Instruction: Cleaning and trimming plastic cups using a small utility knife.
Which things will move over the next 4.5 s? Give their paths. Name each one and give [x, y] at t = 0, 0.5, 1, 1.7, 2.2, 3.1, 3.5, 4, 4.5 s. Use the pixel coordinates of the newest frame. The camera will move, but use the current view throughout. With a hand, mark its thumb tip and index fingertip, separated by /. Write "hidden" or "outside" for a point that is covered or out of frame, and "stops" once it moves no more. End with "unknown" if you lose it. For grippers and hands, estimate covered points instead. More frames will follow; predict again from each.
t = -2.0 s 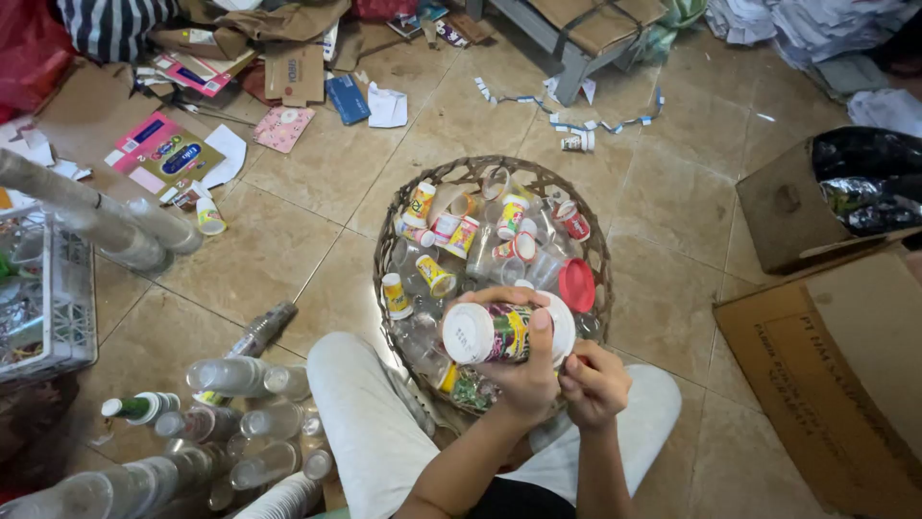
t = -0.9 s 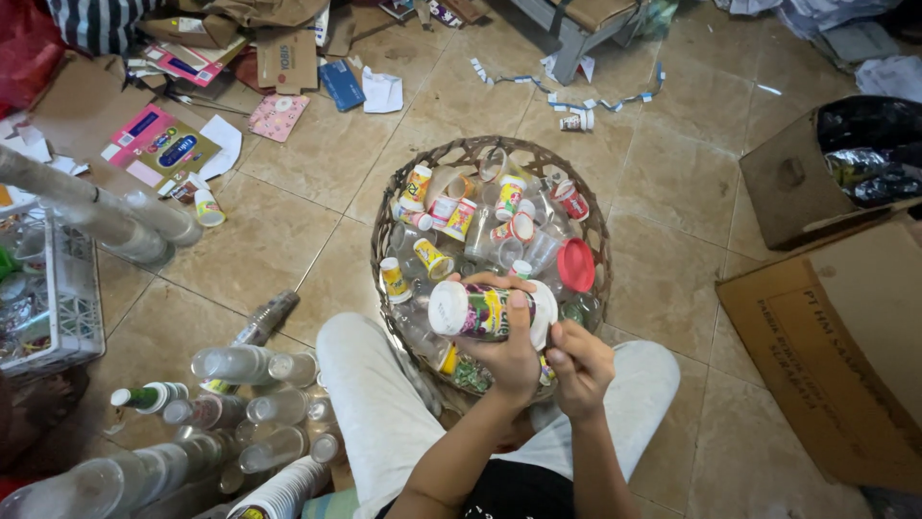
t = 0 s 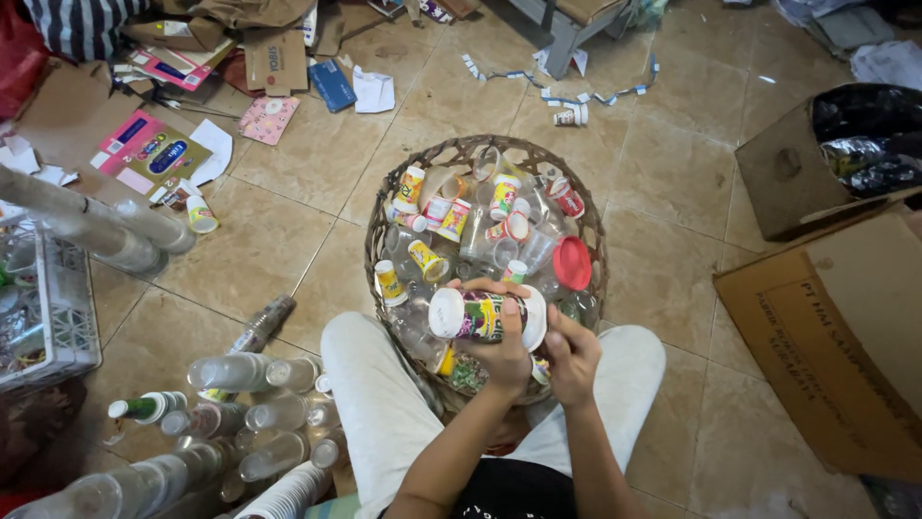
purple printed plastic cup: [486, 316] [480, 304] [491, 309] [406, 308] [398, 299] [464, 287] [468, 287] [474, 288] [468, 301]
red utility knife: hidden [535, 341] [542, 353] [505, 361] [509, 343] [543, 371] [528, 362] [539, 370] [537, 374]
left hand: [516, 298]/[461, 281] [502, 288]/[452, 277] [514, 299]/[468, 283] [420, 288]/[380, 283] [408, 281]/[374, 276] [452, 267]/[465, 257] [455, 269]/[468, 259] [474, 293]/[473, 267] [490, 313]/[465, 278]
right hand: [554, 337]/[544, 318] [544, 336]/[537, 320] [545, 308]/[534, 296] [493, 374]/[507, 374] [490, 354]/[503, 328] [537, 333]/[540, 287] [508, 367]/[507, 334] [514, 346]/[533, 314] [508, 353]/[535, 310]

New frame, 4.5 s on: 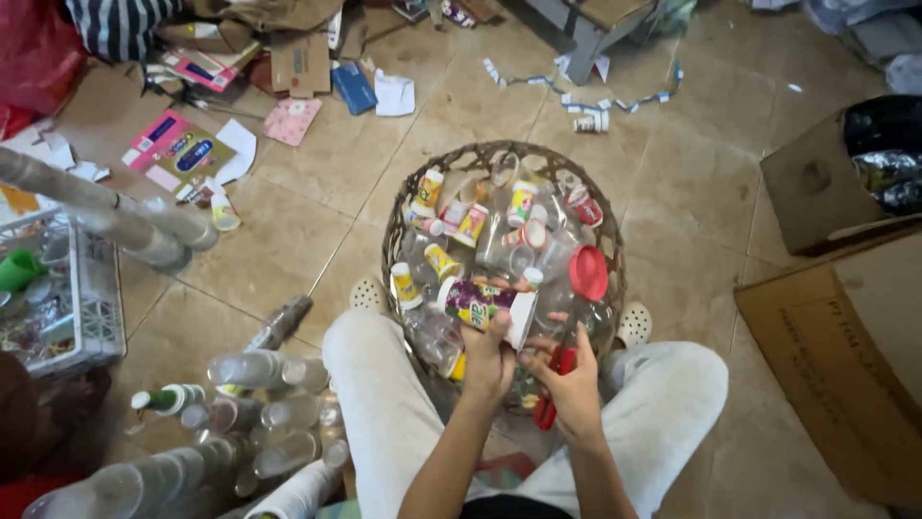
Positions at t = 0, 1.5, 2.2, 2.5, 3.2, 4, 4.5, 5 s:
purple printed plastic cup: [487, 307] [475, 293] [487, 290] [491, 287] [467, 305] [546, 278] [497, 358] [389, 292]
red utility knife: [555, 383] [552, 355] [556, 338] [567, 351] [556, 374] hidden hidden [526, 358]
left hand: [509, 320]/[484, 283] [451, 285]/[477, 259] [462, 289]/[498, 263] [478, 279]/[495, 259] [504, 299]/[473, 273] [549, 307]/[541, 249] [501, 392]/[490, 328] [405, 287]/[386, 281]
right hand: [525, 361]/[554, 318] [529, 369]/[528, 314] [547, 333]/[560, 292] [549, 351]/[551, 315] [525, 363]/[524, 347] [630, 323]/[637, 302] [584, 332]/[576, 305] [519, 364]/[530, 368]

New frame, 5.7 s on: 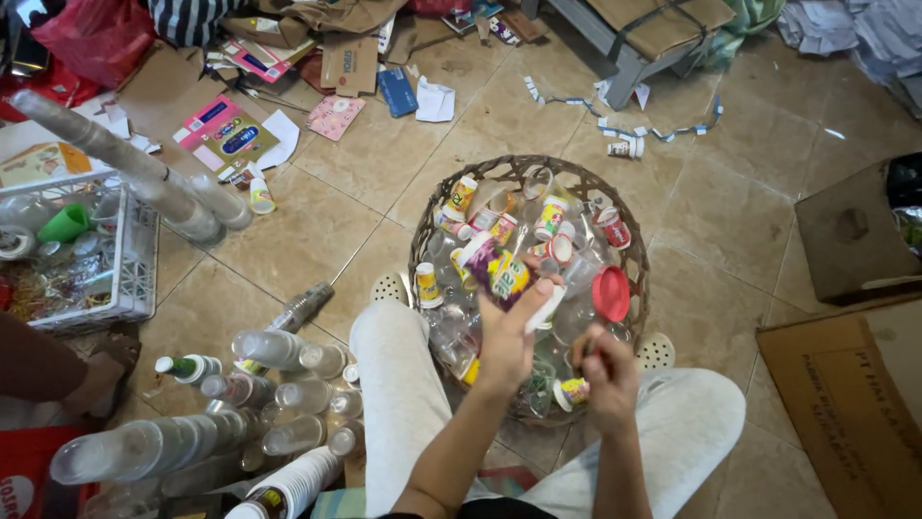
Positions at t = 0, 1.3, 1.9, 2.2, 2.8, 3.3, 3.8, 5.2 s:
purple printed plastic cup: [506, 277] [494, 324] [481, 323] [497, 325] [510, 319] [501, 328] [502, 338] [521, 311]
red utility knife: hidden [585, 371] [538, 379] [559, 355] [573, 386] [570, 385] hidden hidden
left hand: [549, 293]/[529, 260] [546, 318]/[470, 281] [531, 328]/[477, 286] [545, 352]/[481, 285] [523, 343]/[483, 267] [541, 332]/[489, 289] [541, 340]/[486, 297] [554, 321]/[525, 291]
right hand: [586, 363]/[593, 334] [587, 365]/[580, 347] [524, 385]/[524, 379] [539, 360]/[543, 339] [555, 385]/[560, 363] [551, 378]/[552, 366] [555, 393]/[555, 378] [540, 362]/[538, 360]

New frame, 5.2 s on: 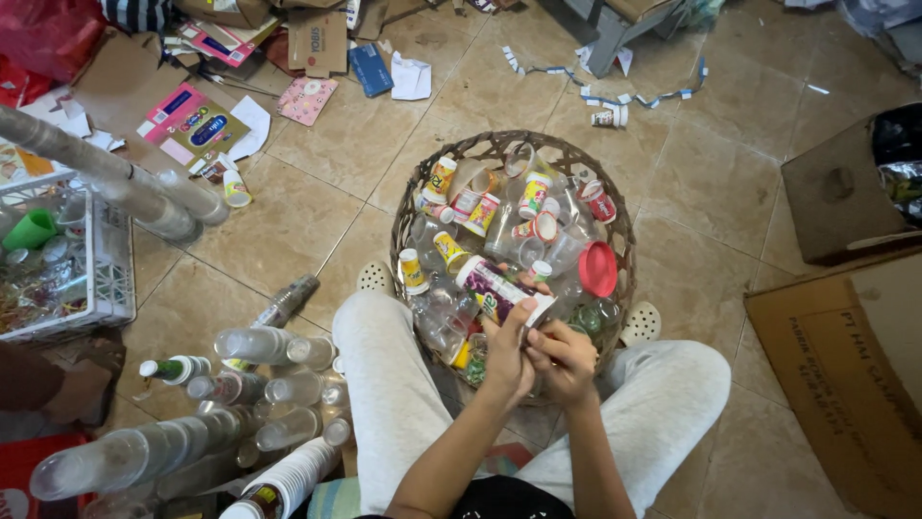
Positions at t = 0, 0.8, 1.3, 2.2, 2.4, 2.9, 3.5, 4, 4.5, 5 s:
purple printed plastic cup: [503, 294] [494, 291] [500, 289] [501, 293] [500, 285] [472, 276] [464, 275] [511, 284] [521, 300] [517, 299]
red utility knife: hidden hidden hidden hidden [563, 351] [589, 354] [593, 366] [568, 363] stops
left hand: [536, 302]/[506, 272] [523, 301]/[507, 279] [534, 298]/[516, 271] [534, 296]/[524, 288] [512, 281]/[514, 265] [483, 276]/[477, 253] [474, 264]/[484, 253] [519, 281]/[529, 270] [559, 313]/[551, 292] [548, 310]/[531, 277]
right hand: [525, 344]/[524, 342] [525, 336]/[524, 325] [530, 332]/[526, 318] [557, 319]/[556, 301] [578, 321]/[576, 295] [613, 317]/[612, 273] [606, 328]/[603, 286] [542, 354]/[548, 334] [541, 344]/[544, 353] [540, 341]/[542, 352]

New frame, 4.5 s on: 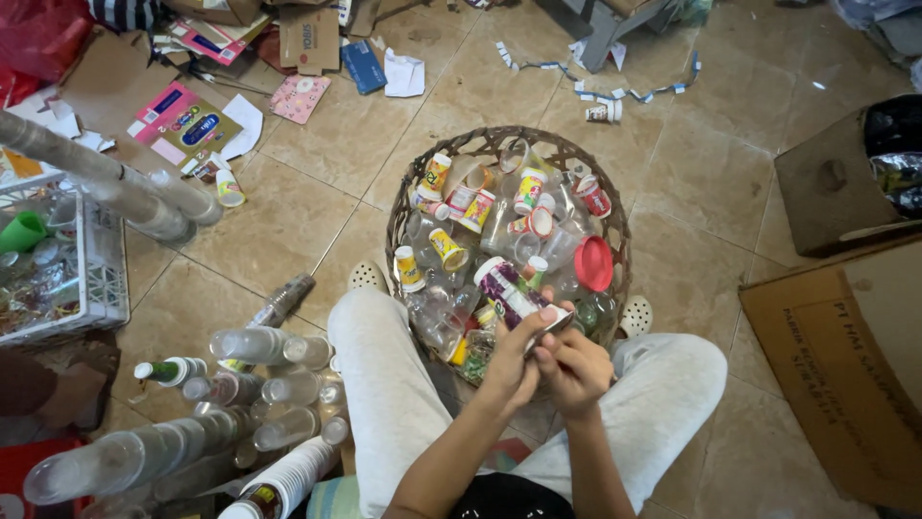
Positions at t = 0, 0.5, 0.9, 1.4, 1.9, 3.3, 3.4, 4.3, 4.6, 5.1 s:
purple printed plastic cup: [516, 300] [512, 298] [509, 299] [507, 298] [505, 302] [504, 281] [507, 283] [492, 280] stops
left hand: [554, 312]/[546, 292] [543, 309]/[526, 276] [542, 310]/[523, 278] [538, 305]/[534, 280] [537, 312]/[519, 277] [520, 284]/[515, 290] [522, 273]/[519, 276] [522, 271]/[513, 268] [523, 272]/[510, 271] [523, 284]/[509, 281]
right hand: [536, 344]/[539, 352] [535, 340]/[537, 351] [538, 330]/[541, 349] [523, 345]/[530, 352] [528, 343]/[534, 352] [526, 325]/[538, 338] [518, 329]/[530, 343] [515, 315]/[520, 331] [520, 312]/[524, 329] [514, 326]/[523, 340]

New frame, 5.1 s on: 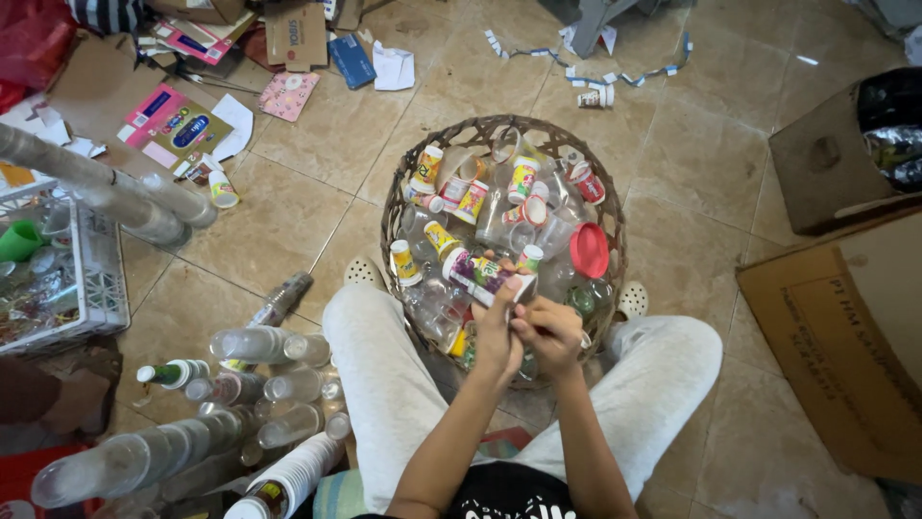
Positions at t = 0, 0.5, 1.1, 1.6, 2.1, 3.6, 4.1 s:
purple printed plastic cup: [487, 277] [494, 286] [491, 286] [489, 278] [510, 279] [487, 289] [483, 290]
left hand: [516, 273]/[502, 271] [532, 287]/[494, 260] [529, 286]/[496, 263] [494, 276]/[510, 266] [514, 268]/[524, 256] [519, 274]/[489, 267] [503, 271]/[489, 266]
right hand: [508, 315]/[518, 329] [540, 306]/[542, 321] [524, 312]/[527, 327] [521, 317]/[528, 330] [533, 320]/[539, 333] [514, 320]/[519, 340] [506, 327]/[517, 347]

